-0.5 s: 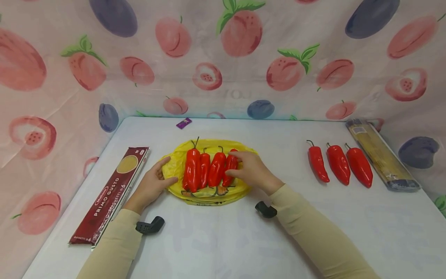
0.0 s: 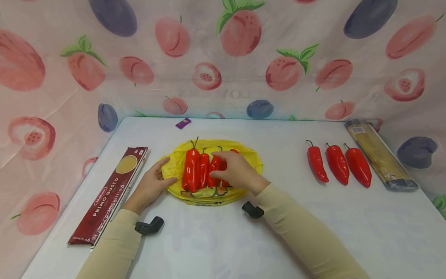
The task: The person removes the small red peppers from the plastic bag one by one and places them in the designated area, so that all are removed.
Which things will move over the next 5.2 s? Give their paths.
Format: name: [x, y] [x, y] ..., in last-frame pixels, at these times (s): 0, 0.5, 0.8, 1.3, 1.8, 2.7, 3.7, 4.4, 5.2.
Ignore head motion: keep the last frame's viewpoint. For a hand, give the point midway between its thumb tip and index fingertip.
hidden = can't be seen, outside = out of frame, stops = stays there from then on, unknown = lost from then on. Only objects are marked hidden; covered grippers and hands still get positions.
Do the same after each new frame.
small red pepper: [192, 169] [192, 169] [192, 169] [192, 168] [191, 168] [200, 163] [226, 157] [249, 154] [276, 158]
right hand: [212, 164] [194, 165] [190, 165] [186, 167] [187, 167] [194, 159] [220, 153] [244, 152] [270, 155]

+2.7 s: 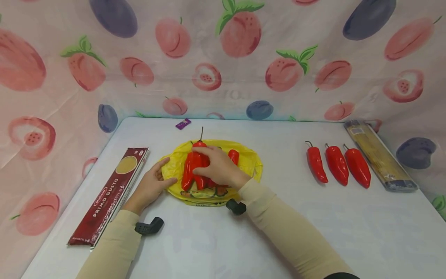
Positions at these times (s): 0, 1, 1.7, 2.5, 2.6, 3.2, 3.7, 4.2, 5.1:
small red pepper: [200, 164] [226, 158] [249, 155] [275, 159] [277, 160] [287, 166] [290, 169] [289, 168] [289, 163]
right hand: [194, 159] [220, 153] [244, 153] [270, 156] [272, 157] [282, 163] [286, 167] [287, 165] [287, 160]

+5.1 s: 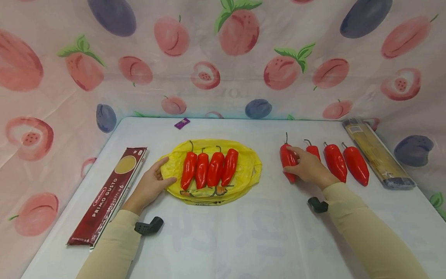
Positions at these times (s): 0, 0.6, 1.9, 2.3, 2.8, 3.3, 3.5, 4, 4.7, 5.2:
right hand: [286, 159] [286, 158] [278, 149] [257, 152] [235, 160] [231, 162] [230, 164] stops

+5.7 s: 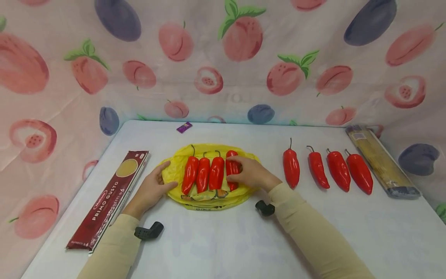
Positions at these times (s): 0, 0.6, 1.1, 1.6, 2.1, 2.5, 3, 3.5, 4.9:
small red pepper: [233, 169] [234, 162] [248, 161] [276, 165] [304, 169] [321, 175] [341, 179] [360, 190] [361, 197]
right hand: [227, 168] [229, 162] [243, 160] [273, 165] [301, 171] [319, 177] [341, 184] [362, 191] [361, 197]

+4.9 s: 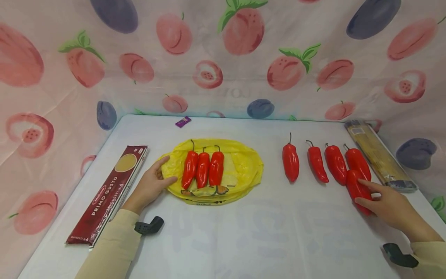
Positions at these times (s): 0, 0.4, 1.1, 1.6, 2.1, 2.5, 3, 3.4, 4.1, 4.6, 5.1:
small red pepper: [216, 168] [216, 168] [216, 168] [216, 168] [216, 168] [216, 168] [216, 168] [216, 168] [222, 165] [222, 165] [224, 160]
right hand: [359, 192] [361, 193] [360, 182] [299, 167] [245, 161] [225, 163] [215, 169] [212, 168] [216, 169] [217, 168] [218, 159]

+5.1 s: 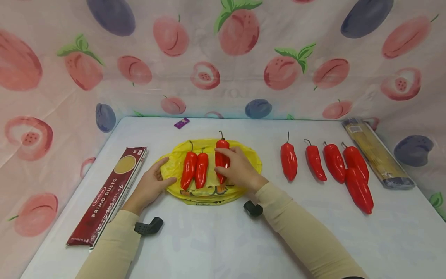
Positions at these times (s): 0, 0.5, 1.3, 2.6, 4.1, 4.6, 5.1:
small red pepper: [222, 160] [229, 156] [250, 154] [302, 166] [338, 188] [339, 192] [338, 194]
right hand: [216, 159] [225, 153] [244, 152] [298, 162] [332, 182] [331, 186] [331, 186]

